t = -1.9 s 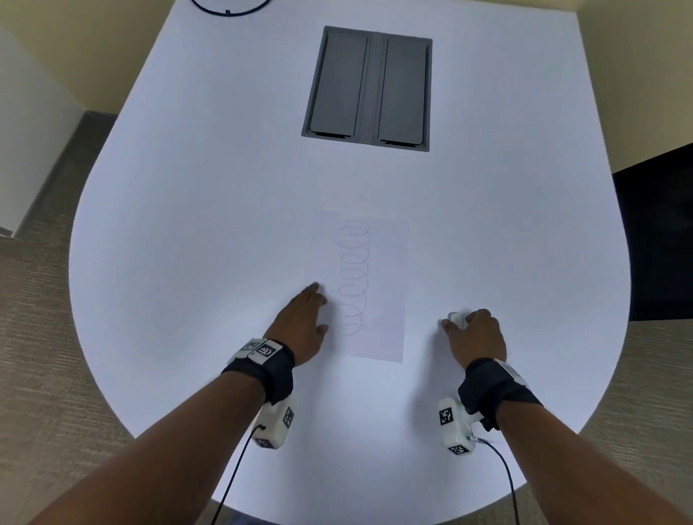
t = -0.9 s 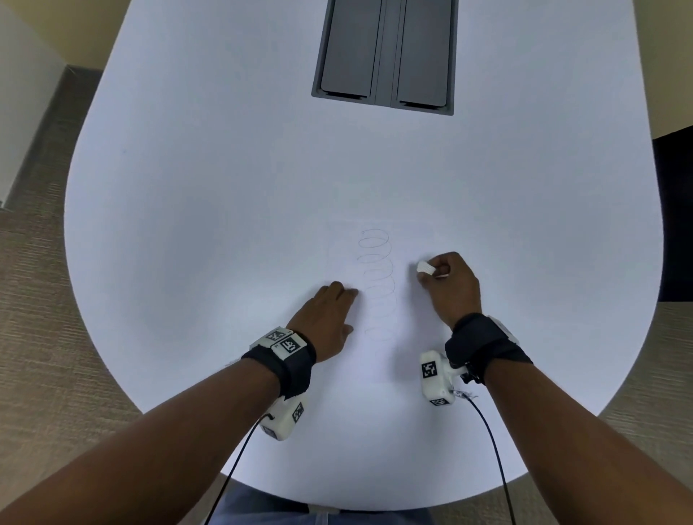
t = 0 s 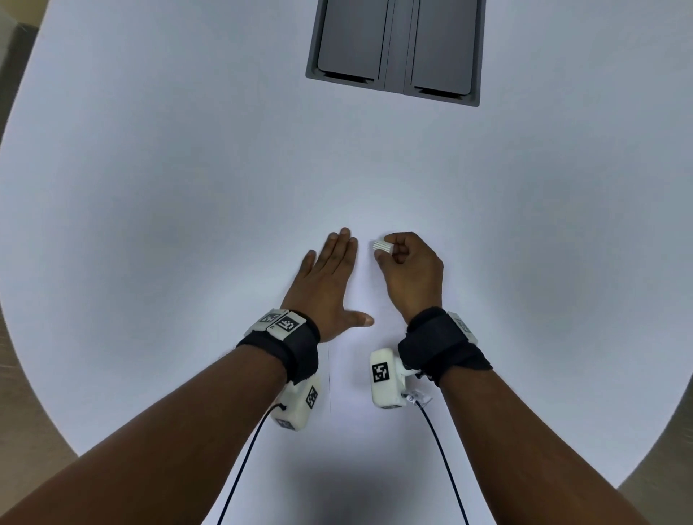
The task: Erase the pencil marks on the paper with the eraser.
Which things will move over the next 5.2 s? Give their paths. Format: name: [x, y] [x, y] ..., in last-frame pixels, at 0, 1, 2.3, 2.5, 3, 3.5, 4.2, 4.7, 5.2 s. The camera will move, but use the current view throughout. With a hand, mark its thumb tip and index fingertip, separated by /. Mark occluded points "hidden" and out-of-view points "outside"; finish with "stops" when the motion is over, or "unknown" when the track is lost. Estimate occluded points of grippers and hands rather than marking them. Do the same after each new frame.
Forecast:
small white eraser: [382, 247] [396, 240] [397, 251] [410, 242] [412, 241] [417, 237] [401, 251] [416, 235] [402, 257]
right hand: [382, 247]/[385, 242] [396, 241]/[402, 243] [400, 252]/[403, 253] [409, 246]/[413, 248] [413, 246]/[416, 242] [414, 243]/[418, 242] [400, 251]/[403, 253] [413, 235]/[417, 237] [403, 257]/[409, 263]

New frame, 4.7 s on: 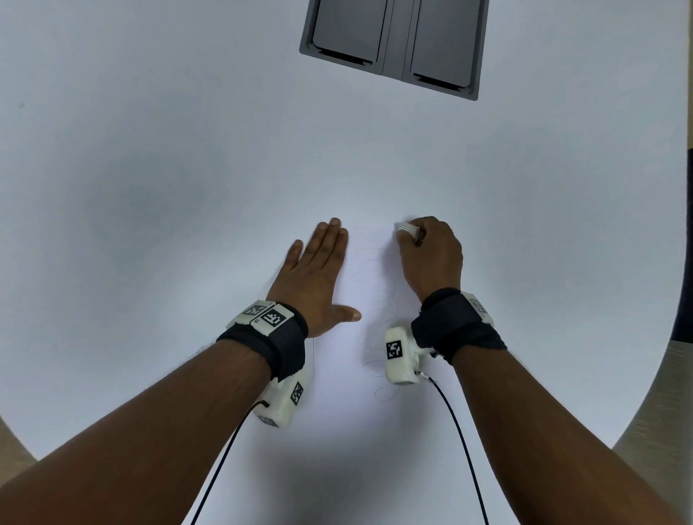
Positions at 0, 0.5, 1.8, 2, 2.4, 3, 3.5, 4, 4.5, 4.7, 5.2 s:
small white eraser: [408, 229] [393, 252] [359, 269] [366, 238] [361, 253] [362, 241] [363, 242] [363, 242] [364, 242] [363, 250] [395, 243]
right hand: [405, 230]/[409, 232] [394, 252]/[400, 258] [359, 270]/[358, 268] [368, 243]/[371, 250] [359, 260]/[361, 261] [361, 248]/[363, 247] [362, 245]/[363, 246] [359, 247]/[362, 242] [357, 246]/[364, 242] [355, 250]/[364, 247] [392, 244]/[399, 242]

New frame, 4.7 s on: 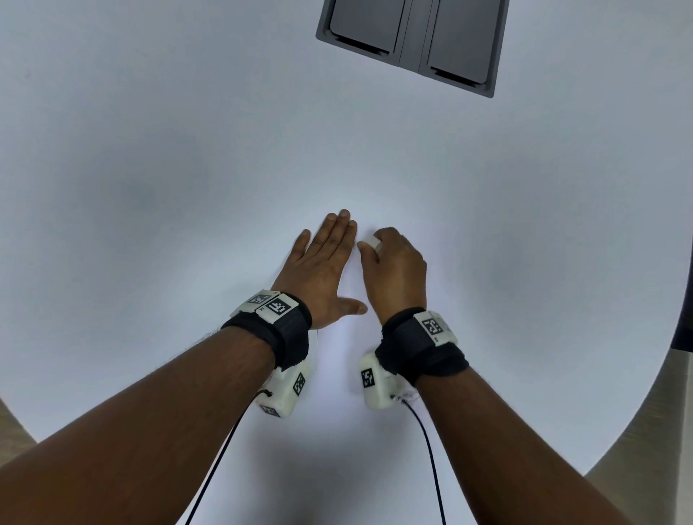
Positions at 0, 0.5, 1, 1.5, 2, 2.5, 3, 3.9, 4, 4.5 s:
small white eraser: [372, 244] [405, 239] [408, 239] [420, 243] [394, 244] [409, 247] [420, 248] [406, 248] [408, 246] [415, 239]
right hand: [365, 243]/[373, 241] [402, 240]/[408, 237] [412, 245]/[406, 232] [419, 246]/[413, 234] [394, 247]/[390, 235] [408, 251]/[404, 239] [422, 254]/[414, 243] [403, 258]/[413, 233] [407, 253]/[420, 226] [410, 247]/[419, 225]

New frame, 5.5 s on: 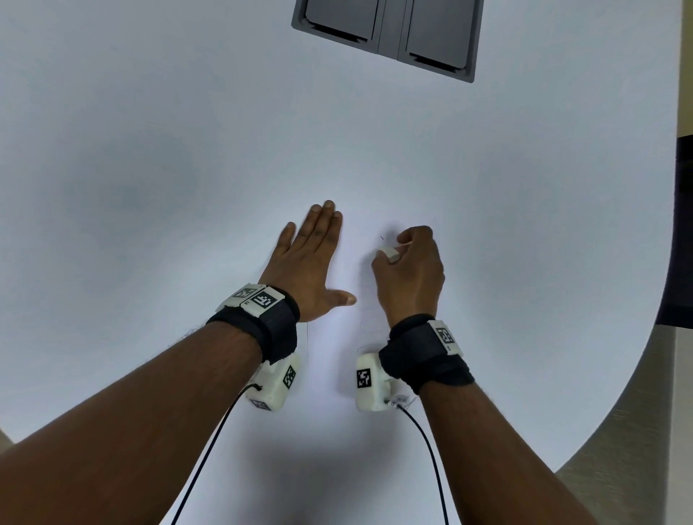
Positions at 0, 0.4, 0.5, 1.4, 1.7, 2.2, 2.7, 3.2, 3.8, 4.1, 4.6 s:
small white eraser: [390, 252] [393, 253] [396, 252] [371, 261] [345, 266] [356, 266] [365, 266] [350, 263] [368, 259] [405, 260] [405, 266]
left hand: [356, 293]/[335, 211] [357, 292]/[336, 211] [357, 292]/[336, 211] [354, 291]/[336, 212] [346, 281]/[334, 212] [353, 287]/[334, 212] [357, 293]/[335, 212] [354, 291]/[335, 213] [355, 292]/[336, 213] [356, 293]/[336, 211] [361, 304]/[336, 212]
right hand: [387, 253]/[402, 241] [381, 253]/[398, 240] [393, 253]/[409, 241] [365, 267]/[373, 251] [346, 274]/[352, 256] [357, 271]/[365, 253] [367, 274]/[374, 259] [357, 266]/[362, 250] [364, 269]/[367, 253] [404, 269]/[403, 255] [402, 273]/[407, 263]

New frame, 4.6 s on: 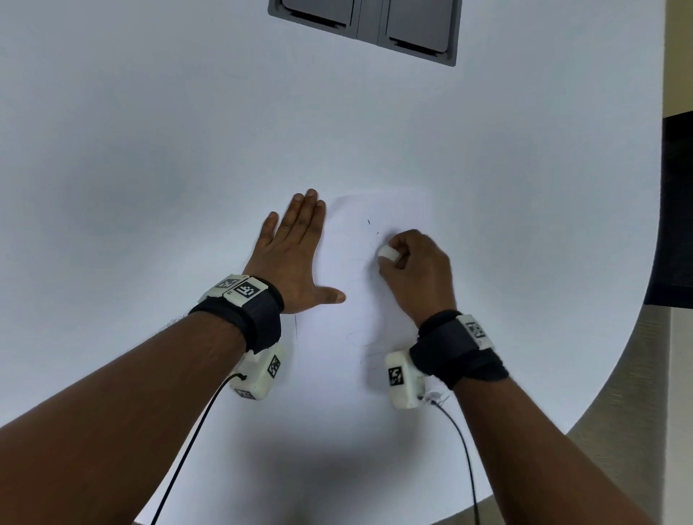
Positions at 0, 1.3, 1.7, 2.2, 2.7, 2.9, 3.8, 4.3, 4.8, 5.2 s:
small white eraser: [390, 253] [386, 260] [371, 262] [347, 262] [352, 272] [387, 263] [388, 251] [387, 252] [383, 246] [376, 242]
right hand: [387, 260]/[392, 250] [380, 262]/[388, 262] [364, 263]/[374, 263] [341, 267]/[347, 261] [349, 276]/[353, 268] [385, 268]/[392, 263] [379, 259]/[383, 254] [387, 260]/[380, 248] [382, 251]/[376, 243] [375, 250]/[371, 241]

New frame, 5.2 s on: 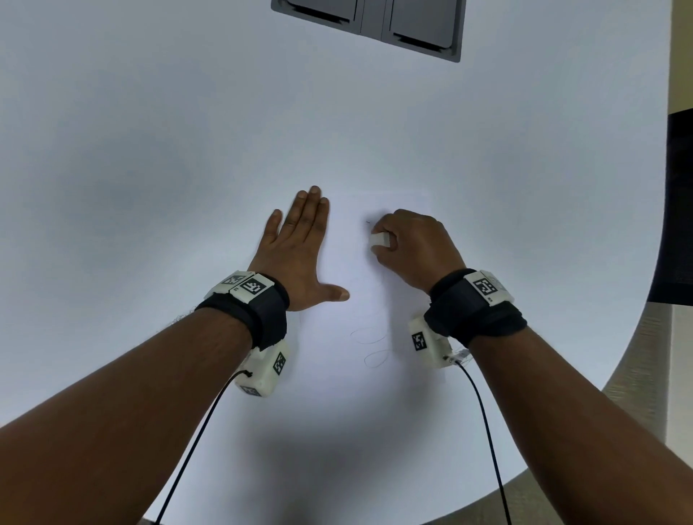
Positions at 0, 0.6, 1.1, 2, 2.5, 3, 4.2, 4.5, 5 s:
small white eraser: [380, 239] [385, 252] [396, 280] [388, 279] [401, 282] [359, 283] [399, 282] [393, 282] [353, 289]
left hand: [350, 291]/[323, 198] [351, 292]/[324, 199] [350, 292]/[323, 199] [350, 293]/[323, 200] [351, 301]/[337, 221] [350, 311]/[334, 223] stops
right hand: [379, 248]/[375, 239] [382, 257]/[379, 248] [398, 287]/[391, 276] [388, 286]/[383, 274] [399, 287]/[403, 281] [354, 289]/[357, 287] [398, 288]/[402, 283] [393, 289]/[397, 280] [354, 294]/[351, 277]

